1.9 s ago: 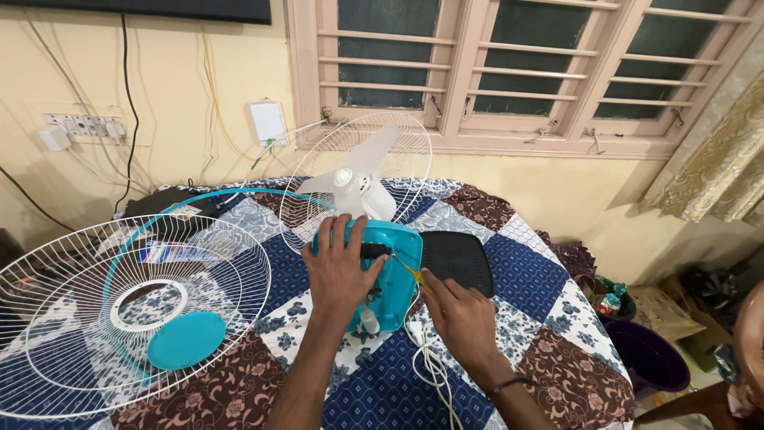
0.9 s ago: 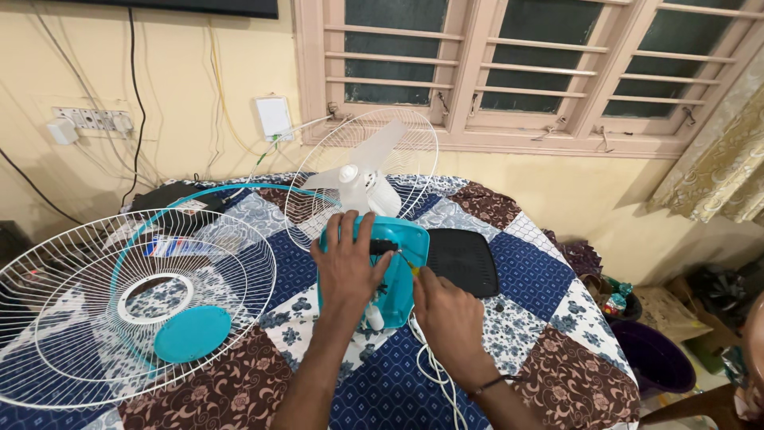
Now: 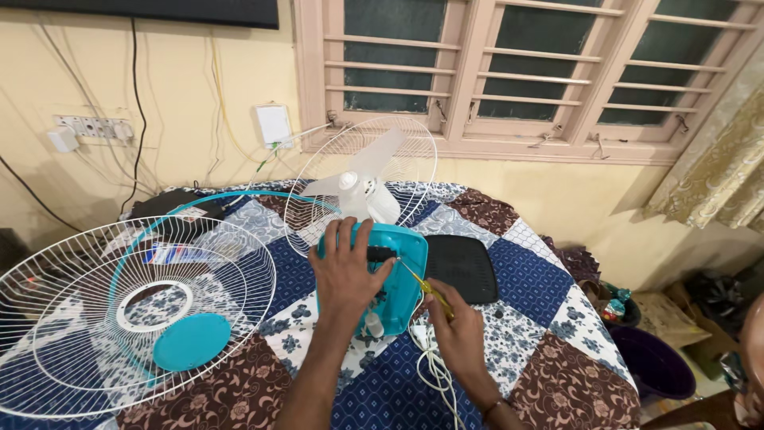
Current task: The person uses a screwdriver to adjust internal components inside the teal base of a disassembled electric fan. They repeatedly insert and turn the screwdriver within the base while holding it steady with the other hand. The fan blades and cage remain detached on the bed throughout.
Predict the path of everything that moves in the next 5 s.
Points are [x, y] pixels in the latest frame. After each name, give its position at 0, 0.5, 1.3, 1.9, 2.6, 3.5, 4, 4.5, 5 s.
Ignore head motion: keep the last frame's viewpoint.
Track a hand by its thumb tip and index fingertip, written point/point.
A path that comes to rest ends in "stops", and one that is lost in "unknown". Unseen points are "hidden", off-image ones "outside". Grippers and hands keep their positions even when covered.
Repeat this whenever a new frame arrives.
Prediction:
right hand: [429, 298]/[430, 282] [427, 299]/[426, 275] [417, 287]/[421, 279] [439, 292]/[426, 295] [424, 298]/[426, 277] [422, 288]/[423, 283] [431, 292]/[416, 294] [428, 293]/[428, 277] [427, 291]/[426, 274]

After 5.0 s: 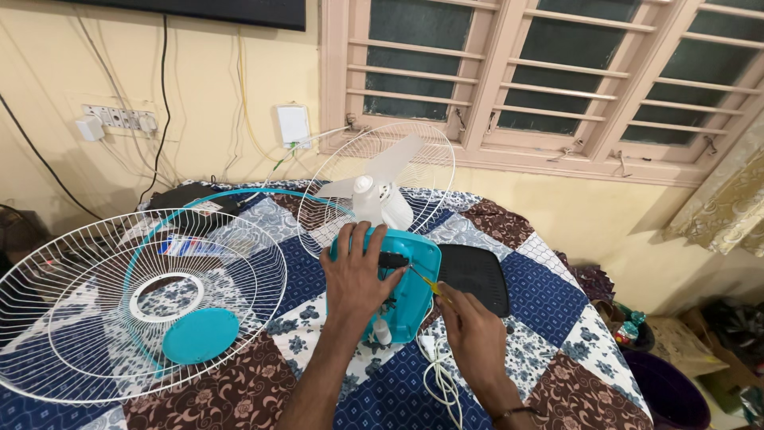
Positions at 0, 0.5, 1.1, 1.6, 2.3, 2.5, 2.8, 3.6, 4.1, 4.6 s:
right hand: [440, 303]/[441, 286] [434, 296]/[439, 287] [433, 297]/[435, 295] [446, 298]/[437, 305] [439, 306]/[438, 285] [440, 304]/[439, 285] [440, 302]/[439, 283] [432, 284]/[437, 280] [434, 290]/[433, 294] [444, 305]/[447, 288]

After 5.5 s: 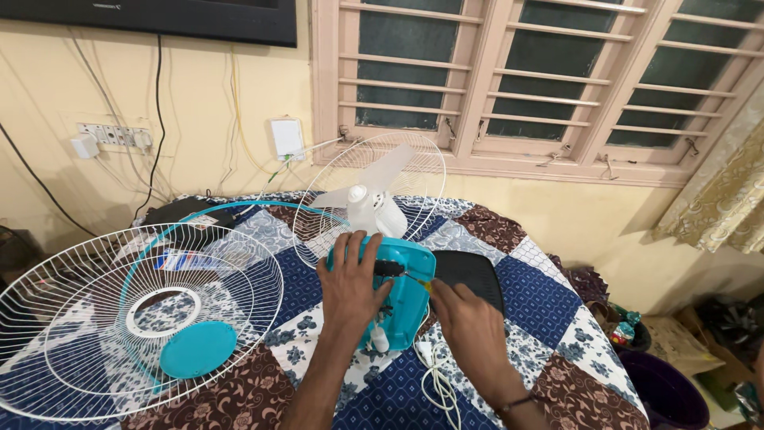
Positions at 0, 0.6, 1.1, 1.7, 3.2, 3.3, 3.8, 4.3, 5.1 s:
yellow-handled screwdriver: [427, 287] [421, 284] [432, 293] [434, 299] [425, 287] [428, 288] [431, 305] [433, 292] [430, 293]
right hand: [435, 299]/[435, 285] [419, 292]/[430, 297] [443, 296]/[438, 306] [441, 314]/[440, 294] [427, 290]/[429, 287] [432, 291]/[430, 288] [441, 310]/[428, 315] [444, 309]/[441, 287] [436, 308]/[437, 288]

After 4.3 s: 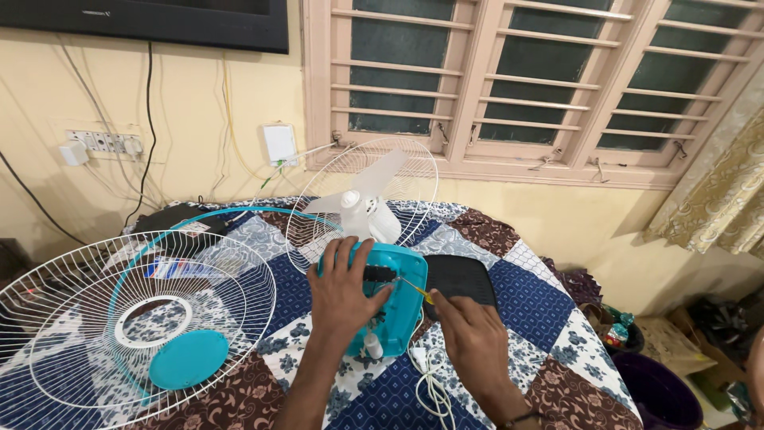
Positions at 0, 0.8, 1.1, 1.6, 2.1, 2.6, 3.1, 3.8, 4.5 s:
yellow-handled screwdriver: [427, 297] [425, 298] [424, 297] [422, 293] [419, 305] [431, 302] [423, 296] [415, 288] [422, 293]
right hand: [439, 314]/[436, 292] [431, 313]/[431, 293] [431, 310]/[432, 293] [425, 301]/[430, 300] [425, 309]/[412, 324] [439, 309]/[432, 301] [434, 312]/[429, 292] [431, 310]/[421, 286] [428, 296]/[428, 296]

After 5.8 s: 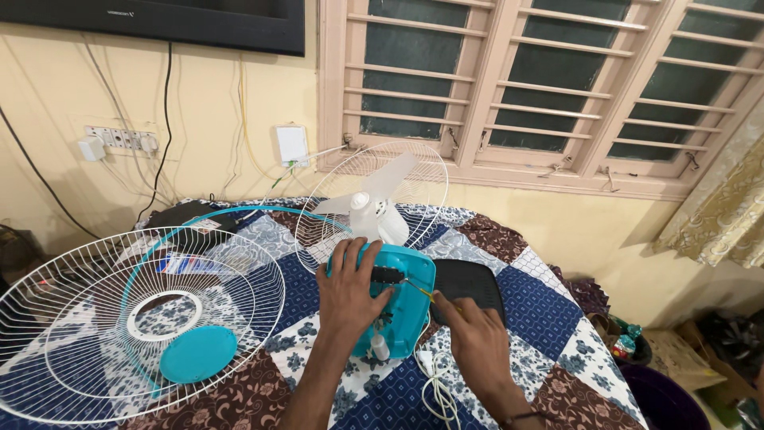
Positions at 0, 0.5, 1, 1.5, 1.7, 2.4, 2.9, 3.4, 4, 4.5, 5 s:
yellow-handled screwdriver: [431, 296] [426, 288] [424, 293] [433, 305] [432, 307] [443, 309] [434, 295] [432, 296] [430, 294] [429, 296] [432, 312]
left hand: [390, 293]/[377, 244] [392, 293]/[378, 246] [395, 291]/[378, 244] [394, 291]/[379, 246] [397, 284]/[379, 244] [399, 274]/[376, 247] [399, 282]/[379, 246] [399, 280]/[379, 246] [400, 285]/[379, 245] [398, 285]/[378, 242] [391, 288]/[381, 243]
right hand: [454, 322]/[437, 294] [450, 314]/[431, 284] [433, 310]/[430, 294] [441, 309]/[436, 314] [440, 314]/[434, 308] [448, 323]/[450, 305] [445, 315]/[440, 290] [440, 314]/[438, 292] [434, 310]/[436, 292] [433, 301]/[436, 304] [442, 317]/[424, 327]

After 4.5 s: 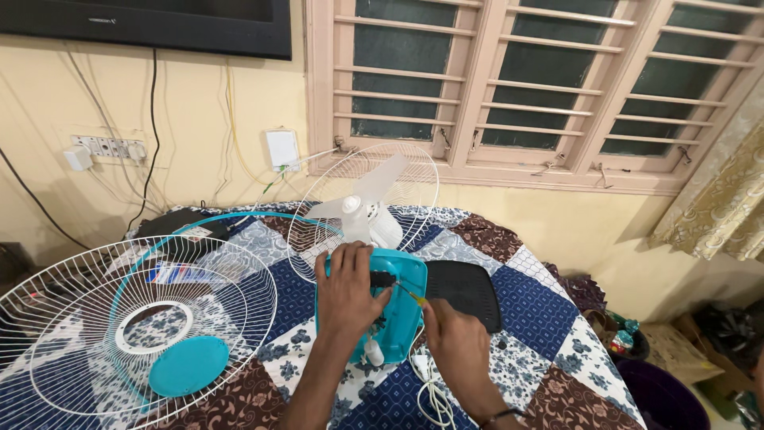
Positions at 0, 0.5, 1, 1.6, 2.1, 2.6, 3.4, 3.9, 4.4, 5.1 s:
yellow-handled screwdriver: [421, 302] [425, 317] [436, 304] [427, 301] [425, 304] [426, 302] [427, 303] [422, 302] [422, 306] [428, 313]
right hand: [425, 307]/[429, 310] [435, 323]/[418, 333] [446, 318]/[445, 299] [435, 319]/[435, 297] [432, 321]/[433, 299] [432, 316]/[435, 299] [430, 315]/[435, 303] [427, 307]/[431, 305] [428, 306]/[426, 317] [437, 317]/[423, 323]

